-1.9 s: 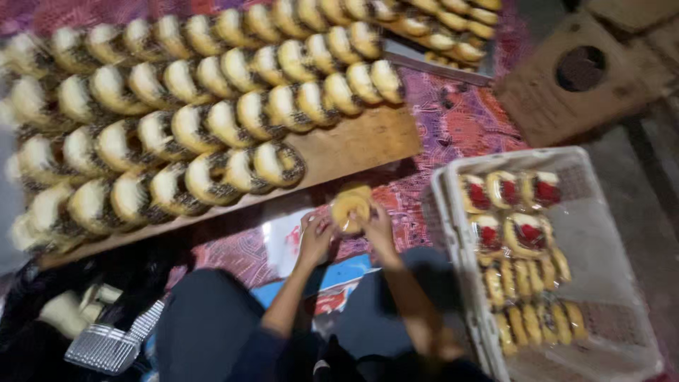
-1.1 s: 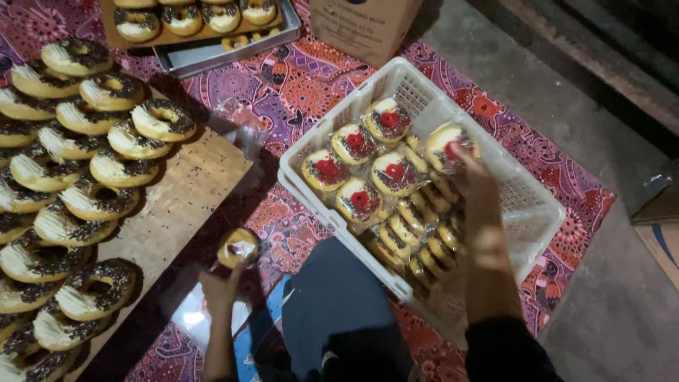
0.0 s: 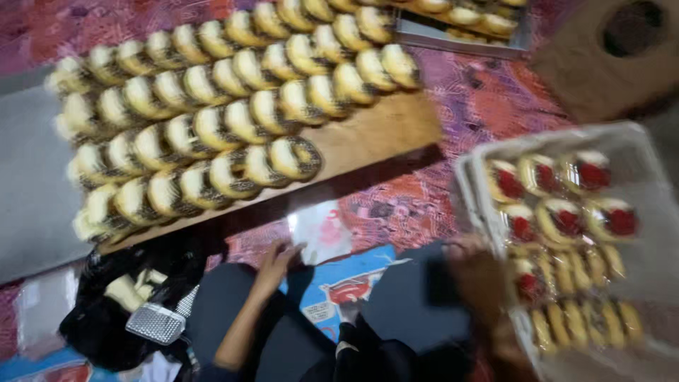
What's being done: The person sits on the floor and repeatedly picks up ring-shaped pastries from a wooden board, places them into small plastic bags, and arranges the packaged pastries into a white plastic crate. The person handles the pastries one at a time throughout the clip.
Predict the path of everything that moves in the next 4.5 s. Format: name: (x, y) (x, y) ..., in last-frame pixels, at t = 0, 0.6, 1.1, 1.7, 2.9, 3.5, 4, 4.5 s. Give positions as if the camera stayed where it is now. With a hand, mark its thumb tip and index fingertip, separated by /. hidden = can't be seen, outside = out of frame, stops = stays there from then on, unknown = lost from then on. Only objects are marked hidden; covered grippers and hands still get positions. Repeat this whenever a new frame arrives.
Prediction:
ring donut with sprinkles and cheese: (296, 159) (296, 159) (296, 159) (296, 159) (294, 273) (318, 347) (259, 333) (207, 321)
small clear bag with red logo: (320, 231) (325, 251) (321, 246) (248, 276) (277, 256) (313, 331) (257, 328) (208, 325)
left hand: (294, 247)/(294, 242) (315, 264)/(296, 226) (320, 246)/(301, 212) (229, 265)/(244, 259) (274, 256)/(279, 243) (304, 314)/(314, 299) outside (202, 360)/(204, 355)
right hand: (447, 241)/(447, 221) (316, 225)/(306, 216) (300, 220)/(291, 209) (285, 233)/(297, 196) (303, 297)/(343, 224) (339, 297)/(328, 285) (371, 373)/(343, 337) (265, 308)/(263, 307)

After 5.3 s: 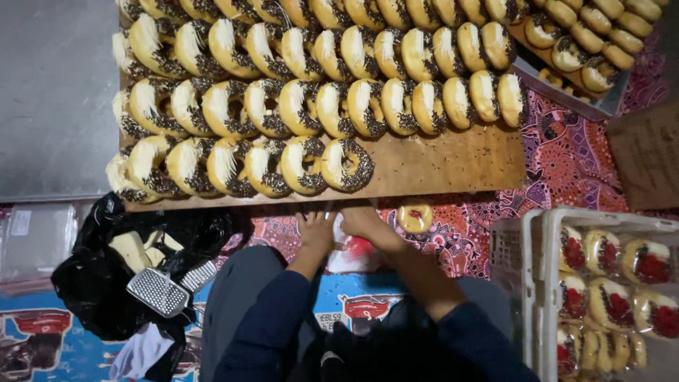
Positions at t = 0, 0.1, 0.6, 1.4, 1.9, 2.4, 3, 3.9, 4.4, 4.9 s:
ring donut with sprinkles and cheese: (346, 166) (346, 166) (346, 166) (386, 269) (370, 274) outside outside (403, 231) (428, 223) (428, 223)
small clear bag with red logo: (353, 246) (355, 244) (271, 248) (300, 241) (365, 261) (389, 365) outside (403, 231) (428, 223) (428, 223)
small clear bag with red logo: hidden hidden (349, 252) (349, 252) (349, 252) (349, 252) (349, 252) (349, 252) (358, 252) (235, 249)
left hand: (345, 250)/(335, 207) (344, 250)/(334, 209) (269, 233)/(285, 227) (286, 226)/(309, 214) (369, 250)/(385, 246) (370, 308)/(382, 291) outside/(387, 377) (343, 286)/(323, 250) (349, 261)/(337, 218) (230, 240)/(255, 230)
right hand: (347, 223)/(340, 207) (345, 225)/(339, 215) (342, 239)/(358, 210) (376, 259)/(463, 211) (367, 306)/(449, 257) (416, 313)/(408, 295) outside/(374, 348) (410, 230)/(409, 226) (354, 224)/(350, 215) (315, 206)/(349, 167)

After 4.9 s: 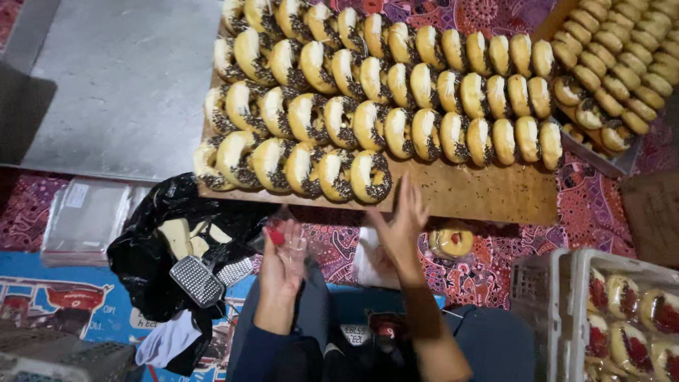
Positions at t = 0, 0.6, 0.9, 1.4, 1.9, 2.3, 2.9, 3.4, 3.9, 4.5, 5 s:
ring donut with sprinkles and cheese: (453, 240) (453, 240) (453, 240) (453, 240) (453, 240) (453, 240) (453, 240) (518, 328) outside outside outside
ring donut with sprinkles and cheese: (370, 176) (410, 194) (390, 280) (387, 279) outside outside (322, 304) (442, 245) outside outside outside
small clear bag with red logo: (282, 239) (318, 234) (352, 250) (391, 278) outside outside (321, 305) (440, 244) outside outside outside
left hand: (270, 233)/(292, 226) (296, 229)/(316, 218) (331, 242)/(340, 229) (385, 266)/(396, 259) (416, 371)/(425, 370) outside (307, 322)/(303, 310) (430, 242)/(433, 241) outside (379, 337)/(385, 336) (366, 316)/(372, 314)
right hand: (362, 209)/(395, 177) (385, 203)/(463, 190) (382, 300)/(453, 254) (418, 305)/(453, 281) (438, 347)/(441, 333) outside (344, 303)/(342, 298) (461, 256)/(467, 241) outside outside outside

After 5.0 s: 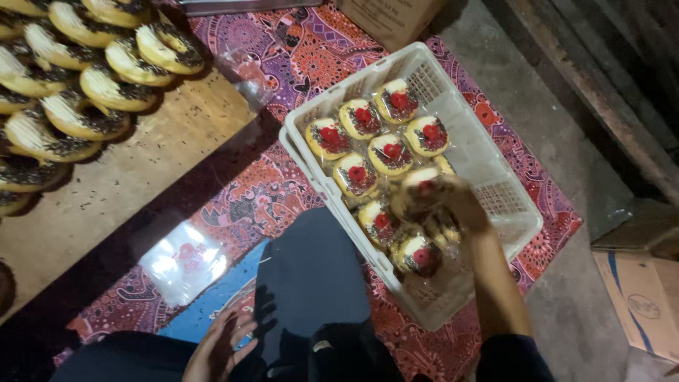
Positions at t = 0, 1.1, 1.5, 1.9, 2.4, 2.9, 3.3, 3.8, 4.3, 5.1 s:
ring donut with sprinkles and cheese: (416, 204) hidden hidden hidden hidden (413, 224) stops
ring donut with sprinkles and cheese: (424, 185) hidden hidden hidden hidden (439, 196) stops
ring donut with sprinkles and cheese: outside outside outside outside outside (100, 378) outside outside outside (215, 215)
small clear bag with red logo: (184, 262) (206, 273) (52, 372) outside (15, 372) (94, 371) outside outside outside (217, 214)
small clear bag with red logo: hidden hidden hidden (175, 282) (175, 282) (175, 282) (175, 282) (175, 282) (175, 282) (218, 268)
left hand: (218, 323)/(235, 309) (215, 288)/(188, 258) (51, 369)/(67, 346) outside (12, 378)/(31, 341) (137, 337)/(84, 332) outside/(196, 381) outside outside (200, 271)/(172, 256)
right hand: (429, 189)/(425, 182) (188, 267)/(179, 249) (74, 331)/(81, 253) (57, 267)/(69, 186) (107, 378)/(80, 290) (112, 357)/(100, 345) (206, 341)/(179, 331) (194, 381)/(189, 369) (176, 365)/(174, 352) (195, 261)/(204, 262)

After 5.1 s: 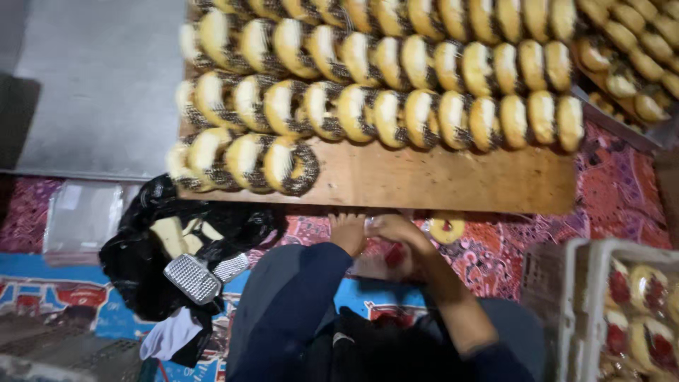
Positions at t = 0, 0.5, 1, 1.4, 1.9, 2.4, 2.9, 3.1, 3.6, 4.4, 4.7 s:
ring donut with sprinkles and cheese: (291, 166) (300, 164) (342, 184) (373, 304) (431, 347) (458, 367) (434, 337) (406, 286) (419, 367) (373, 369) (300, 273)
small clear bag with red logo: (386, 253) (242, 242) (278, 227) (299, 229) (353, 255) (381, 263) (402, 274) (396, 258) (418, 340) (371, 363) (299, 276)
left hand: (367, 240)/(360, 211) (211, 244)/(232, 229) (248, 233)/(268, 218) (266, 239)/(287, 223) (320, 252)/(349, 238) (344, 260)/(367, 245) (399, 295)/(413, 273) (395, 271)/(403, 255) (404, 312)/(418, 308) (342, 318)/(359, 309) (279, 301)/(275, 294)
right hand: (372, 230)/(372, 235) (295, 181)/(348, 129) (329, 192)/(403, 161) (380, 314)/(459, 247) (420, 348)/(511, 300) (430, 353)/(554, 372) (409, 340)/(524, 322) (390, 326)/(501, 295) (456, 329)/(453, 309) (405, 328)/(383, 322) (333, 284)/(329, 283)

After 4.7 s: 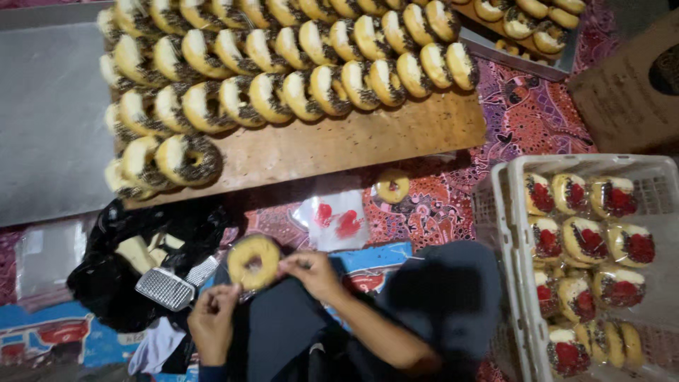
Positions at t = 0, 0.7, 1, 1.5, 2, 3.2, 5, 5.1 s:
bagged ring donut: (631, 245) (631, 245) (631, 245) (631, 245) (631, 245) outside outside outside
bagged ring donut: (546, 294) (546, 294) (546, 294) (546, 294) (546, 294) (536, 369) outside outside
ring donut with sprinkles and cheese: (577, 299) (577, 299) (577, 299) (577, 299) (577, 299) outside outside outside
ring donut with sprinkles and cheese: (620, 289) (620, 289) (620, 289) (620, 289) (620, 289) outside outside outside
ring donut with sprinkles and cheese: (393, 186) (396, 226) (573, 328) (617, 318) (615, 319) hidden outside outside
ring donut with sprinkles and cheese: (255, 262) (375, 220) (540, 316) (576, 330) stops
small clear bag with red logo: (393, 186) (393, 227) (567, 328) (610, 317) hidden hidden hidden hidden
small clear bag with red logo: (255, 265) (375, 220) (540, 316) (576, 330) (576, 330) hidden hidden hidden
white plastic crate: (597, 270) (597, 270) (597, 270) (597, 270) (597, 270) outside outside outside
left hand: (236, 290)/(232, 286) (366, 216)/(385, 215) (430, 285)/(452, 292) (357, 270)/(369, 270) (460, 233)/(453, 224) (568, 350)/(549, 321) (311, 261)/(294, 243) (265, 271)/(244, 258)
right hand: (287, 264)/(284, 265) (441, 244)/(440, 200) (576, 317)/(587, 292) (622, 328)/(627, 332) (576, 279)/(615, 274) (554, 341)/(568, 354) (566, 298)/(579, 292) (535, 300)/(546, 290)

